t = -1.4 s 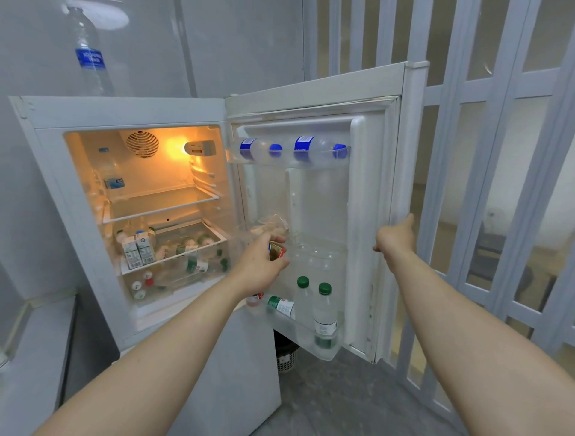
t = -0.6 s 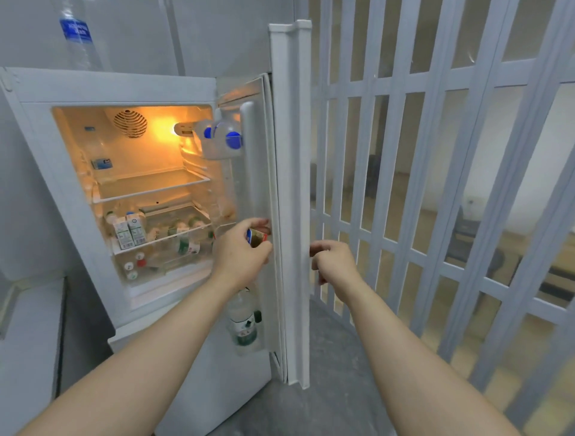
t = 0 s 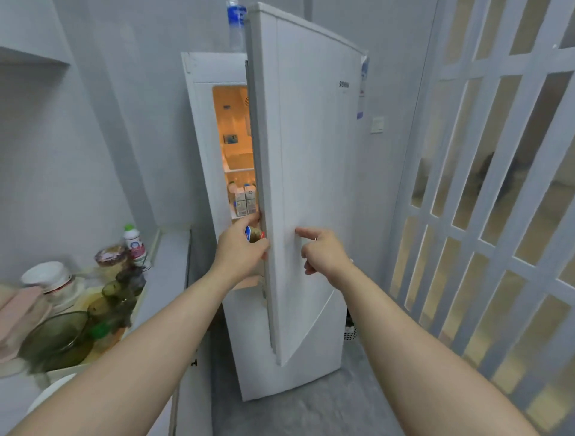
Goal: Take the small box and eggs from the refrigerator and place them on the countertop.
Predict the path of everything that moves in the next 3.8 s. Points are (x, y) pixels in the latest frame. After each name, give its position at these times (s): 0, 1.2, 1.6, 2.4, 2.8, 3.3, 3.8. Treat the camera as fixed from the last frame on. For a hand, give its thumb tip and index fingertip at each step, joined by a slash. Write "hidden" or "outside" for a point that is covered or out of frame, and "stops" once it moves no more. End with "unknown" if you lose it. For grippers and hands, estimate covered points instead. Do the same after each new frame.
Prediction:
white upper refrigerator door: (310, 184) (284, 153) (253, 210) stops
small blue and green box: (254, 234) (206, 196) (152, 255) hidden hidden hidden hidden
left hand: (263, 243)/(262, 213) (216, 205)/(202, 185) (171, 249)/(160, 251) unknown
right hand: (314, 254)/(298, 230) (246, 194)/(241, 190) (182, 239)/(181, 239) outside unknown

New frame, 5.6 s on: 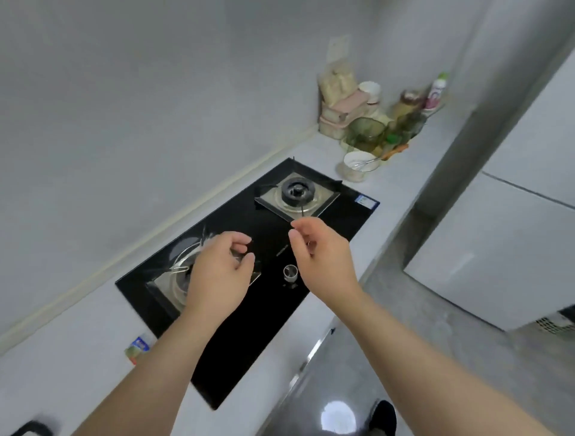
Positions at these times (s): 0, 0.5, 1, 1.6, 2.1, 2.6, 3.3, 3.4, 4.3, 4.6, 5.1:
white upper refrigerator door: (544, 144) (544, 144) (544, 144) outside outside outside outside outside outside stops
left hand: (252, 254)/(251, 241) (514, 178)/(524, 171) outside outside outside outside outside outside outside outside outside
right hand: (292, 230)/(290, 224) outside outside outside outside outside outside outside outside outside outside

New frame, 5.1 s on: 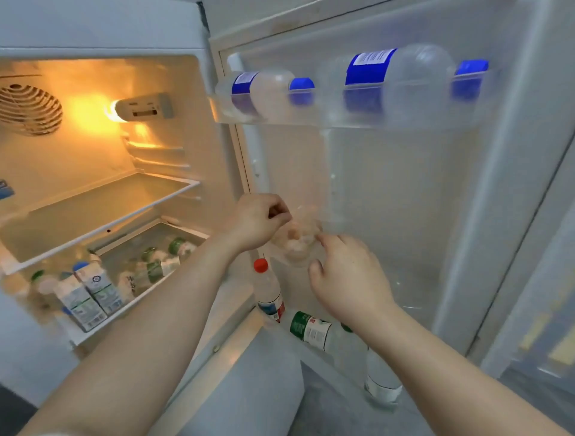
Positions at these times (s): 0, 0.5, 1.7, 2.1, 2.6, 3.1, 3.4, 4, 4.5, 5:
white upper refrigerator door: (386, 207) (386, 207) (386, 207) (386, 207) (386, 207) (386, 207) (386, 207) (407, 189) (439, 204) (260, 242)
clear plastic bag of eggs: (297, 238) (289, 230) (278, 220) (274, 226) (277, 224) (305, 236) (388, 262) outside outside (574, 428)
left hand: (289, 214)/(288, 214) (291, 224)/(292, 223) (290, 184)/(289, 187) (297, 188)/(299, 187) (297, 189)/(303, 185) (328, 192)/(336, 175) (399, 191)/(414, 180) outside outside (323, 320)/(309, 303)
right hand: (321, 261)/(316, 238) (302, 232)/(304, 206) (271, 217)/(301, 221) (278, 211)/(285, 216) (287, 209)/(288, 217) (312, 212)/(312, 232) (393, 227)/(385, 250) outside outside (545, 326)/(502, 356)

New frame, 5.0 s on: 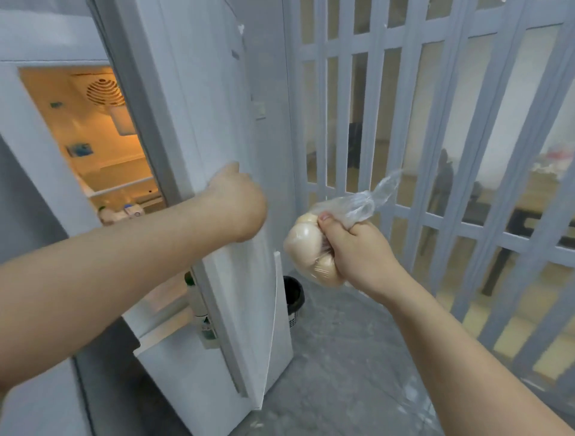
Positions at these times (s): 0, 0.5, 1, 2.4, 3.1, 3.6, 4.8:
white upper refrigerator door: (216, 171) (161, 171) (145, 245) stops
clear plastic bag of eggs: (316, 245) (232, 225) (237, 206) hidden hidden hidden hidden
left hand: (244, 217)/(243, 212) (156, 217)/(153, 201) (200, 190)/(196, 193) unknown
right hand: (326, 210)/(313, 229) (232, 190)/(231, 222) (236, 173)/(234, 197) unknown

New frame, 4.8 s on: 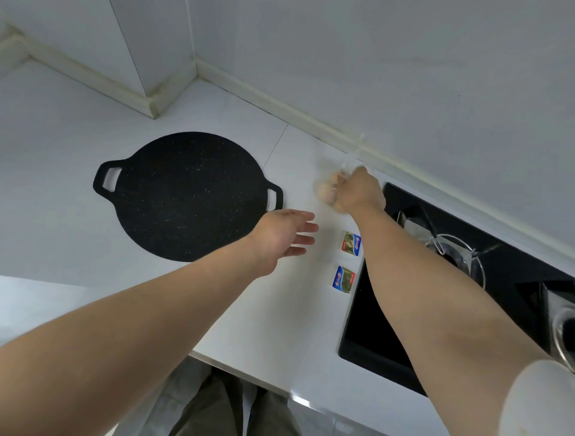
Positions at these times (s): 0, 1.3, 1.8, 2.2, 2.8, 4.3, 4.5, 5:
left hand: (308, 216)/(313, 218) outside outside outside outside outside outside outside
right hand: (343, 176)/(355, 177) outside outside outside outside outside outside outside

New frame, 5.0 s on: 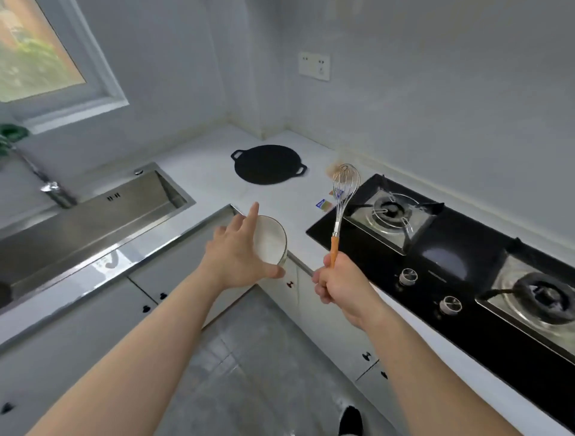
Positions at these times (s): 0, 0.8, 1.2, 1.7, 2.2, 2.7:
white bowl with dark rim: (264, 243) (203, 163) (205, 158) stops
wire whisk with orange handle: (336, 232) (247, 147) (243, 142) (247, 143) (234, 152) (221, 167)
left hand: (286, 271)/(257, 201) (217, 173)/(197, 138) (213, 168)/(206, 139) (215, 168)/(214, 144) (204, 156)/(193, 137) (194, 162)/(182, 142)
right hand: (325, 279)/(323, 265) (243, 140)/(242, 155) (236, 133)/(234, 146) (239, 133)/(237, 145) (227, 140)/(230, 153) (216, 157)/(224, 161)

